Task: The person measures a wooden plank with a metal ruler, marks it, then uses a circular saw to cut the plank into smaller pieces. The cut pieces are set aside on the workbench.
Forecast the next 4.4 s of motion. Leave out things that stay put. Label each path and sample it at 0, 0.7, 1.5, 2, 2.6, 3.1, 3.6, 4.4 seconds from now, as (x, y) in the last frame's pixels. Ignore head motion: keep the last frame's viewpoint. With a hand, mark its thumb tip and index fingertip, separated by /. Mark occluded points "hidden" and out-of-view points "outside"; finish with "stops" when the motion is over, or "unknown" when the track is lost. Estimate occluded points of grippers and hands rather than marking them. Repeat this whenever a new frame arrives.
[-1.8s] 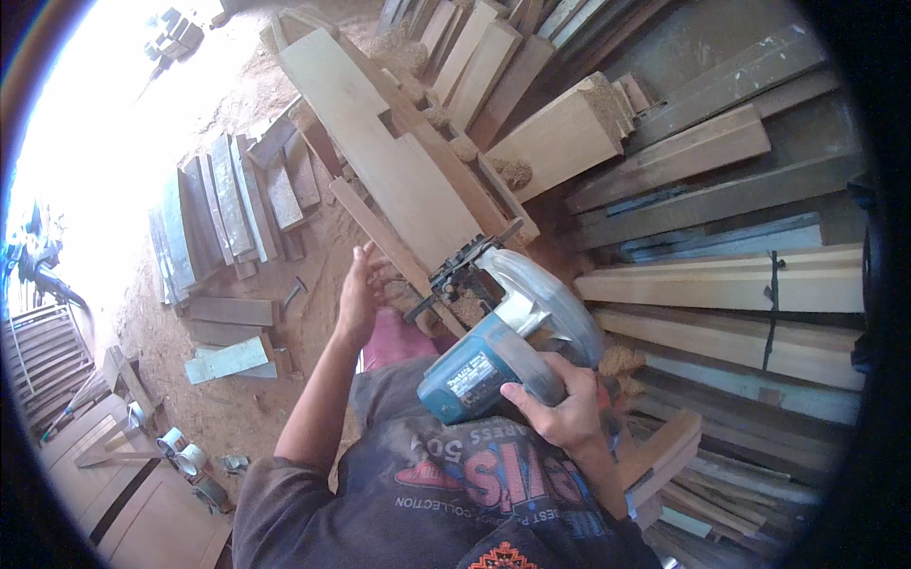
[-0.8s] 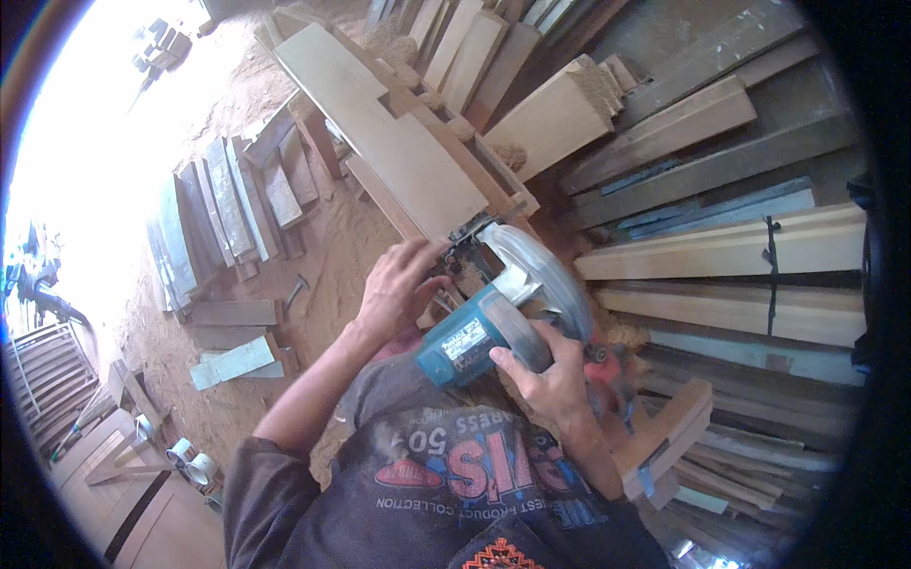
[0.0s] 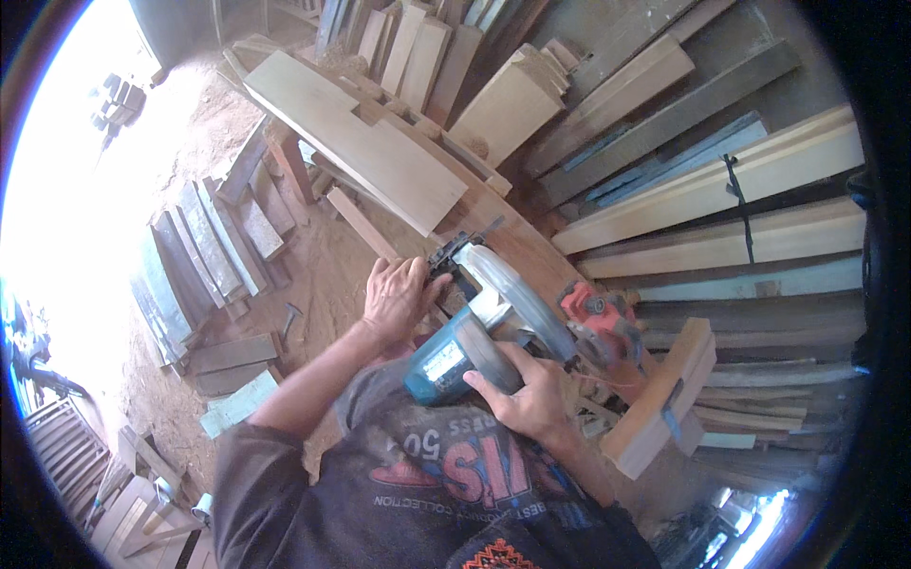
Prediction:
left hand: (445, 282)/(421, 280) (337, 271)/(367, 270) (400, 276)/(395, 260) (414, 287)/(376, 257) (323, 281)/(335, 277) (306, 284)/(329, 282) (402, 278)/(401, 261) (432, 292)/(401, 269)
right hand: (469, 376)/(483, 352) (482, 380)/(489, 354) (488, 369)/(497, 348) (489, 363)/(497, 345) (489, 371)/(496, 355) (493, 385)/(499, 367) (492, 369)/(501, 356) (494, 356)/(500, 342)

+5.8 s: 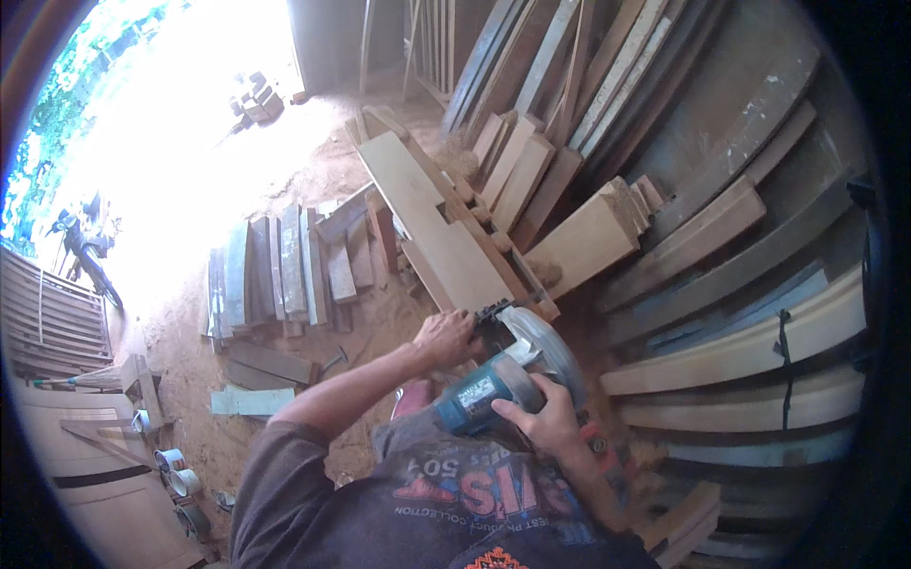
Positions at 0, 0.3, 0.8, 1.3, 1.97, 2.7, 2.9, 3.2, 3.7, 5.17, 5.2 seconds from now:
left hand: (480, 342)/(464, 328) (460, 327)/(439, 314) (461, 326)/(462, 316) (460, 323)/(461, 315) (456, 322)/(457, 314) (453, 322)/(455, 317) (453, 321)/(455, 315) (454, 318)/(456, 314) (453, 319)/(454, 312) (452, 311)/(454, 310) (452, 311)/(454, 309)
right hand: (496, 401)/(510, 386) (517, 382)/(511, 401) (514, 379)/(515, 400) (512, 381)/(517, 405) (508, 380)/(515, 401) stops

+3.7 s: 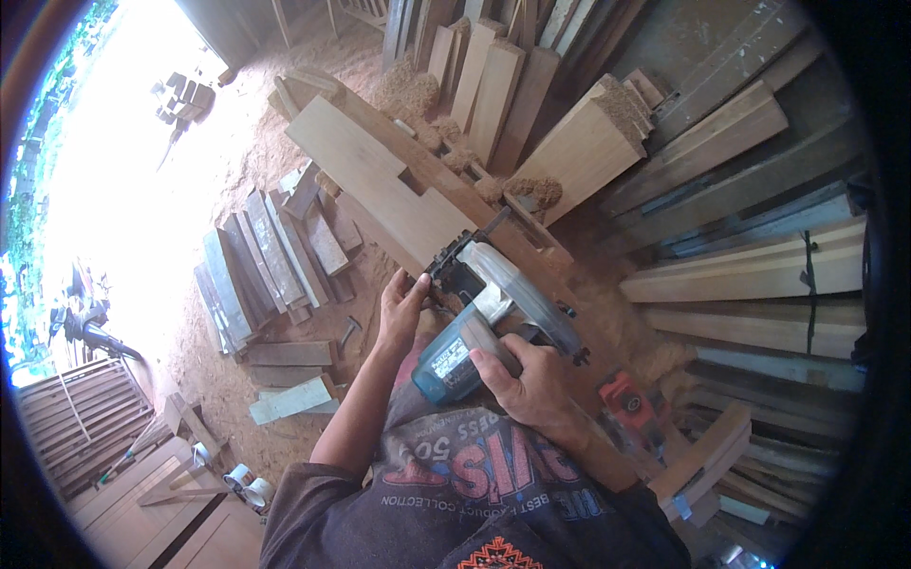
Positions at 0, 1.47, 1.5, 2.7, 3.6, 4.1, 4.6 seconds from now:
left hand: (426, 277)/(428, 267) (421, 270)/(424, 267) (421, 270)/(424, 267) (418, 268)/(422, 260) (415, 267)/(418, 258) stops

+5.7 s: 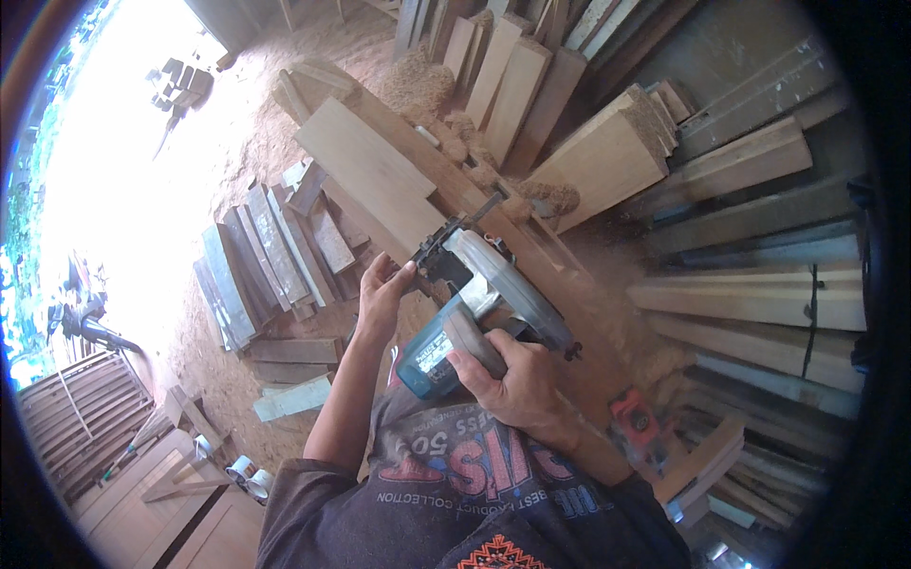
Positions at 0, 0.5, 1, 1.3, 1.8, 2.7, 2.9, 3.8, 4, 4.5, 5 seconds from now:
teal circular saw with wooden guide fence: (475, 306) (476, 304) (475, 303) (477, 303) (477, 302) (476, 299) (478, 297) (478, 296) (465, 296) (455, 290) (450, 281)
left hand: (413, 265)/(413, 251) (412, 265)/(410, 249) (413, 263)/(409, 245) (413, 263)/(408, 244) (413, 261)/(407, 244) (413, 258)/(406, 237) (413, 260)/(396, 239) (409, 256)/(396, 233) (400, 254)/(392, 238) (391, 251)/(396, 233) (389, 237)/(389, 222)
right hand: (450, 358)/(486, 363) (450, 358)/(486, 363) (450, 357)/(484, 361) (451, 355)/(487, 360) (450, 353)/(485, 358) (452, 350)/(480, 350) (453, 347)/(482, 350) (453, 343)/(483, 342) (435, 342)/(464, 332) (419, 342)/(450, 329) (408, 324)/(445, 323)

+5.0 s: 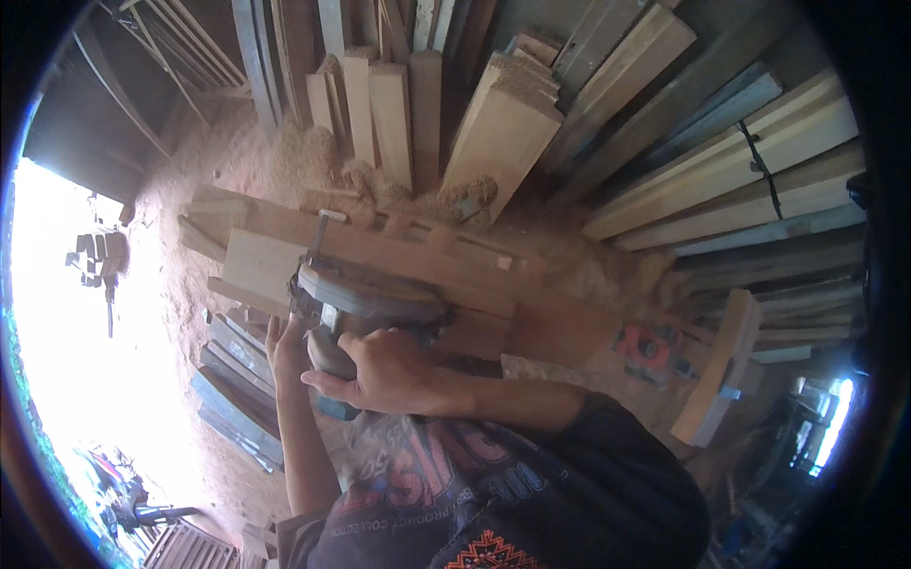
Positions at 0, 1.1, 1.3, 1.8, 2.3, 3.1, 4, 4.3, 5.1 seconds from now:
teal circular saw with wooden guide fence: (353, 321) (345, 313) (342, 310) (335, 305) (326, 303) (305, 297) (289, 289) (283, 287) (263, 290)
left hand: (296, 311)/(295, 297) (294, 308)/(285, 295) (293, 306)/(282, 293) (290, 305)/(280, 289) (285, 303)/(275, 287) (268, 297)/(261, 286) (254, 289)/(254, 280) (252, 289)/(252, 281) (231, 288)/(237, 278)
right hand: (310, 380)/(355, 361) (315, 372)/(348, 354) (311, 372)/(349, 353) (305, 371)/(344, 351) (291, 369)/(333, 349) (260, 359)/(304, 338) (237, 346)/(282, 327) (227, 342)/(275, 323) (195, 341)/(249, 327)

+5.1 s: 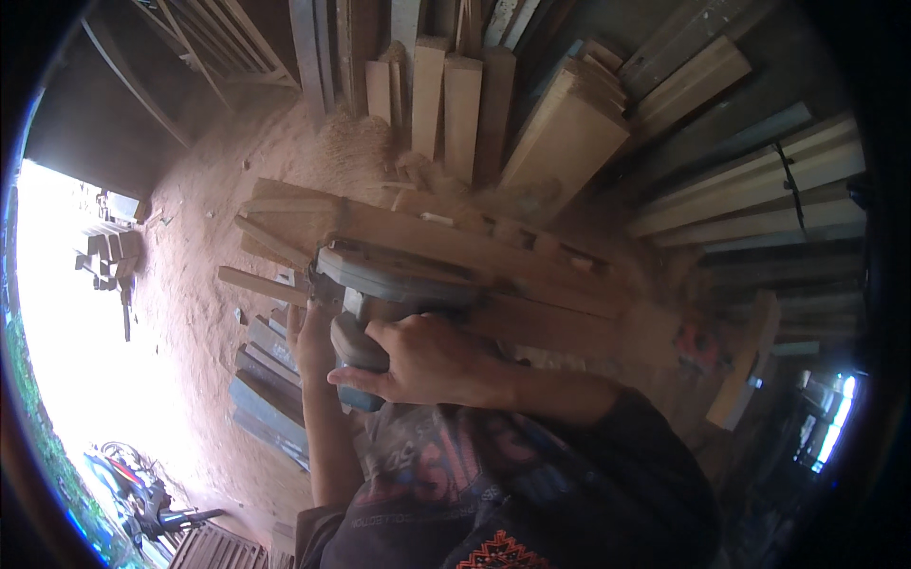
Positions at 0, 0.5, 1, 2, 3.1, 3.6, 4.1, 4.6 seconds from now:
teal circular saw with wooden guide fence: (376, 306) (367, 303) (356, 300) (339, 294) (346, 300) (608, 282) (703, 306) (707, 301)
wide notched wooden plank: (498, 310) (498, 310) (498, 310) (498, 310) (498, 310) (456, 336) (553, 334) (583, 339)
left hand: (319, 301)/(318, 288) (307, 298)/(309, 285) (300, 295)/(304, 284) (285, 293)/(289, 279) (248, 302)/(249, 278) (439, 322)/(419, 262) (465, 327)/(454, 245) (537, 366)/(466, 343)
right hand: (342, 383)/(388, 352) (331, 380)/(376, 348) (318, 379)/(363, 341) (297, 374)/(341, 332) (365, 361)/(367, 330) (627, 316)/(634, 294) (717, 325)/(718, 316) (719, 316)/(720, 305)

